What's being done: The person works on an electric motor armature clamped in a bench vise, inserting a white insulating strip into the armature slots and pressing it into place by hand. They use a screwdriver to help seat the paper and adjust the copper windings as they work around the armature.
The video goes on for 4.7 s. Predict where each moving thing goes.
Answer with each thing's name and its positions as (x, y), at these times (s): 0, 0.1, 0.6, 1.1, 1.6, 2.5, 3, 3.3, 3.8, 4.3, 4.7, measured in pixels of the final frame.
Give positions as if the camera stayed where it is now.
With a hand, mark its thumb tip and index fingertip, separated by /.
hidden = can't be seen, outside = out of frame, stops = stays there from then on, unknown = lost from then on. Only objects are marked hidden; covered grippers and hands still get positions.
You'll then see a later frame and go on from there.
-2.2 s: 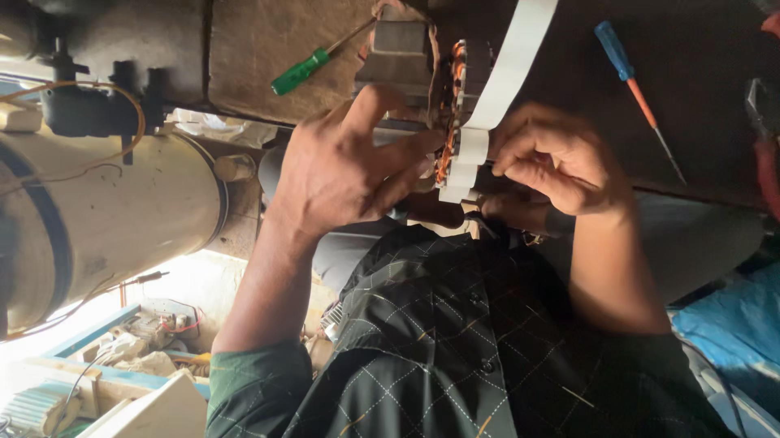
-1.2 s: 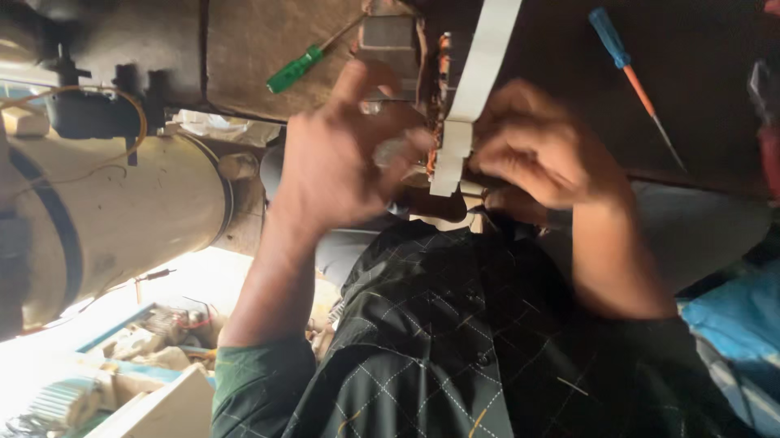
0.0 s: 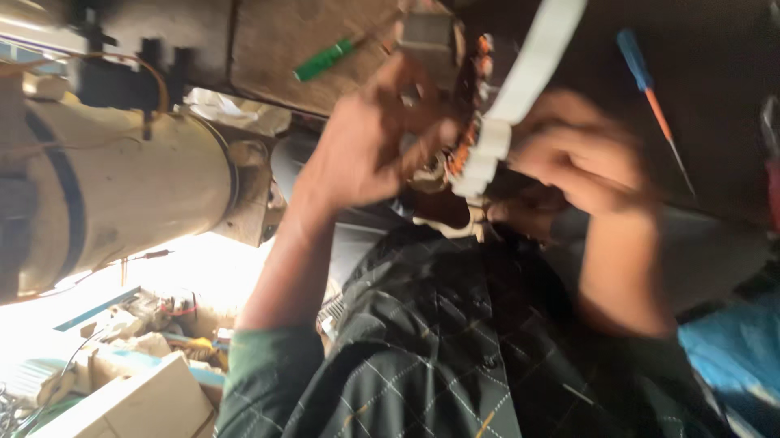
blue and orange screwdriver: (650, 96) (650, 96) (650, 96) (650, 96) (650, 96) (650, 96) (679, 126) (698, 146) (730, 179) (646, 192) (639, 179)
left hand: (435, 155)/(438, 139) (454, 157)/(464, 112) (448, 148)/(454, 128) (446, 165)/(432, 145) (486, 158)/(468, 142) (390, 168)/(429, 121) (444, 142)/(469, 98) (453, 141)/(466, 106) (395, 180)/(418, 146) (394, 189)/(412, 155) (399, 191)/(414, 158)
right hand: (546, 175)/(547, 163) (701, 177)/(677, 165) (601, 169)/(587, 161) (557, 190)/(544, 186) (540, 195)/(523, 190) (709, 157)/(702, 160) unknown

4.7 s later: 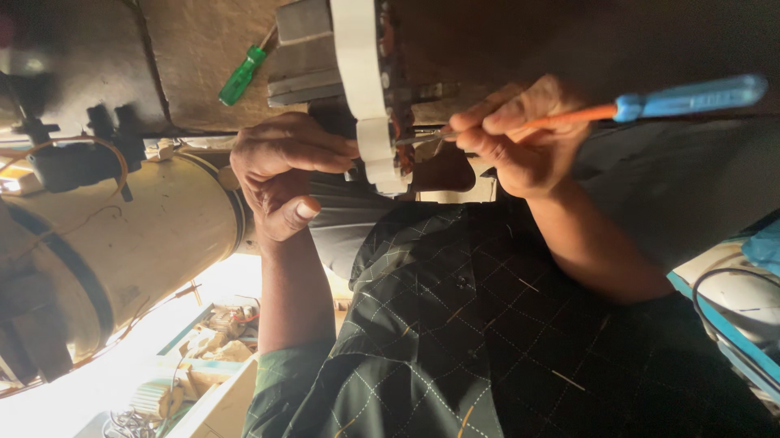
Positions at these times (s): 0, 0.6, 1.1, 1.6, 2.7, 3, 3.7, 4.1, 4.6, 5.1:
blue and orange screwdriver: (600, 113) (575, 125) (583, 130) (569, 98) (612, 107) (568, 134) (616, 79) (623, 75) (620, 78) (599, 106)
white insulating paper strip: (362, 73) (362, 73) (362, 73) (362, 73) (365, 76) (361, 78) (351, 52) (312, 69) (310, 69) (316, 63)
left hand: (318, 210)/(338, 163) (404, 203)/(344, 46) (432, 194)/(384, 47) (414, 183)/(371, 69) (409, 152)/(336, 132) (407, 157)/(346, 151) (375, 169)/(310, 101) (365, 153)/(366, 152) (361, 163)/(362, 153) (361, 168)/(365, 160)
right hand: (479, 137)/(496, 119) (500, 116)/(532, 105) (564, 109)/(592, 103) (495, 111)/(530, 97) (476, 130)/(491, 107) (441, 159)/(461, 136) (477, 130)/(497, 108) (487, 135)/(516, 113) (503, 135)/(524, 113) (468, 153)/(500, 133)

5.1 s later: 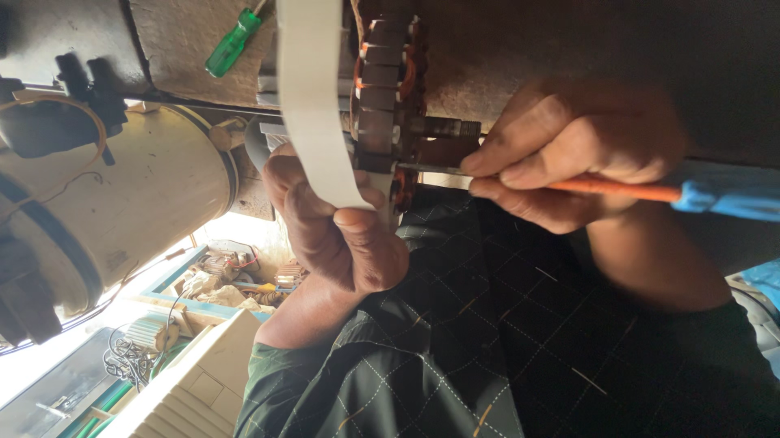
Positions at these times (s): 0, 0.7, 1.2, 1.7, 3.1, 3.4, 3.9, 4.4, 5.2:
blue and orange screwdriver: (646, 192) (587, 247) (588, 192) (649, 194) outside (681, 24) stops
white insulating paper strip: (313, 109) (311, 106) (308, 118) (289, 123) (369, 135) stops
left hand: (360, 216)/(366, 191) (365, 205)/(374, 186) (356, 191)/(362, 171) (370, 197)/(367, 163) (373, 222)/(363, 122) (387, 215)/(385, 136) (486, 307)/(489, 255) (344, 188)/(356, 146) (501, 398)/(535, 315)
right hand: (482, 192)/(522, 178) (429, 220)/(469, 201) (442, 183)/(477, 169) (500, 190)/(529, 173) (759, 13)/outside (560, 166)/(586, 131) outside (517, 167)/(505, 159) (680, 256)/(654, 246)

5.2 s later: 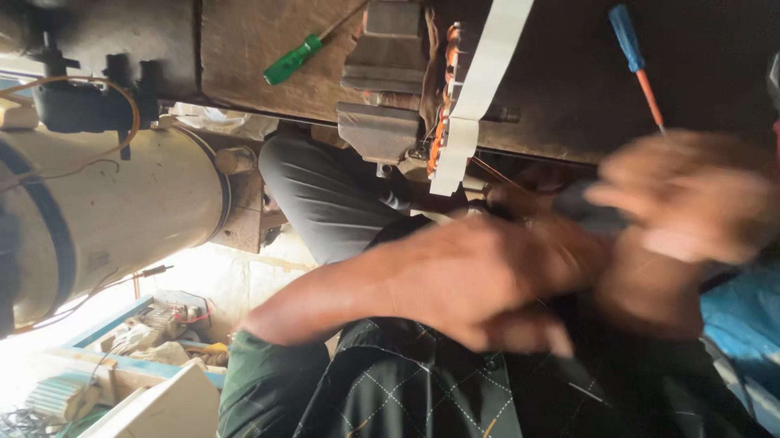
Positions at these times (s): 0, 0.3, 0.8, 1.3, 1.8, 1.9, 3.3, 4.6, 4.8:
thin copper wire: (506, 180) hidden hidden hidden hidden (554, 196) hidden (505, 174) (486, 168)
left hand: (555, 340)/(584, 252) (422, 148)/(423, 126) (402, 147)/(405, 137) (415, 140)/(416, 115) (398, 141)/(403, 119) (448, 210)/(443, 154) (407, 149)/(402, 131) (554, 395)/(604, 280) (446, 174)/(421, 147)
right hand: (671, 231)/(651, 224) (594, 174)/(573, 172) (600, 183)/(588, 157) (606, 181)/(586, 169) (566, 199)/(552, 171) (714, 252)/(686, 229) (539, 172)/(527, 169) (695, 244)/(662, 245) (549, 197)/(529, 200)

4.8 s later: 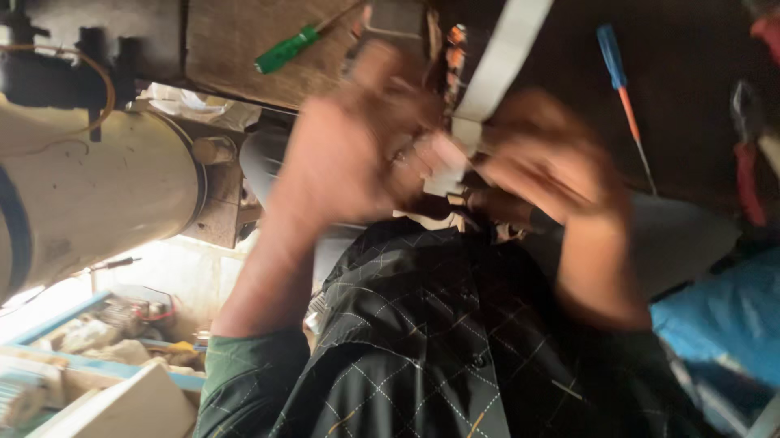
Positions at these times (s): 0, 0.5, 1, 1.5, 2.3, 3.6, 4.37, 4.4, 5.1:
thin copper wire: (478, 170) hidden hidden hidden (524, 174) (469, 170) (520, 190) (523, 190) (577, 211)
left hand: (440, 175)/(415, 146) (439, 163)/(420, 145) (475, 212)/(471, 191) (490, 253)/(495, 214) (440, 180)/(438, 149) (508, 282)/(515, 247) (420, 162)/(413, 138) (419, 167)/(417, 139) (550, 321)/(532, 282)
right hand: (537, 202)/(516, 204) (523, 197)/(511, 195) (514, 207)/(518, 188) (558, 224)/(548, 213) (660, 235)/(653, 215) (550, 222)/(533, 221) (595, 193)/(585, 182) (624, 208)/(613, 196) (698, 241)/(640, 233)

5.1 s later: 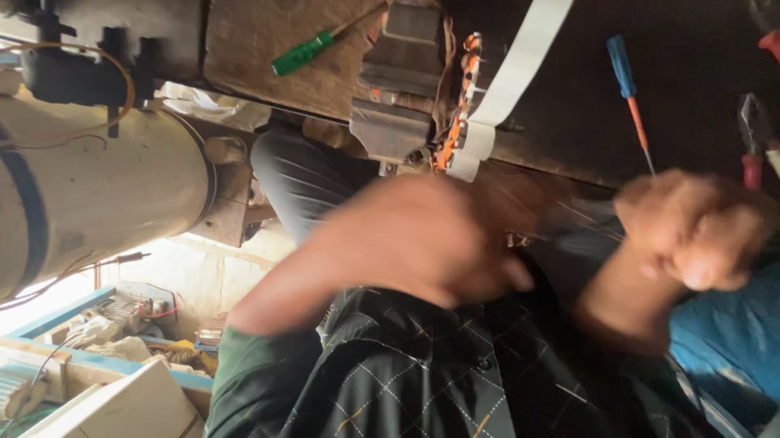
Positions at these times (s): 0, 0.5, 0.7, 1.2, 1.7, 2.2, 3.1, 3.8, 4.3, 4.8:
thin copper wire: (585, 217) (531, 192) (483, 180) (479, 186) (490, 184) (482, 180) hidden hidden hidden hidden
left hand: (559, 322)/(542, 284) (537, 241)/(558, 155) (503, 309)/(519, 276) (509, 328)/(527, 291) (574, 346)/(622, 287) (503, 321)/(479, 290) (421, 154)/(422, 120) (414, 177)/(418, 136) (548, 212)/(552, 184) (517, 270)/(537, 193)
right hand: (703, 250)/(646, 240) (723, 257)/(692, 257) (572, 232)/(560, 224) (588, 241)/(562, 233) (618, 247)/(589, 251) (643, 266)/(617, 270) (569, 212)/(545, 204) (616, 156)/(626, 152) (515, 152)/(519, 162) (749, 278)/(728, 292)

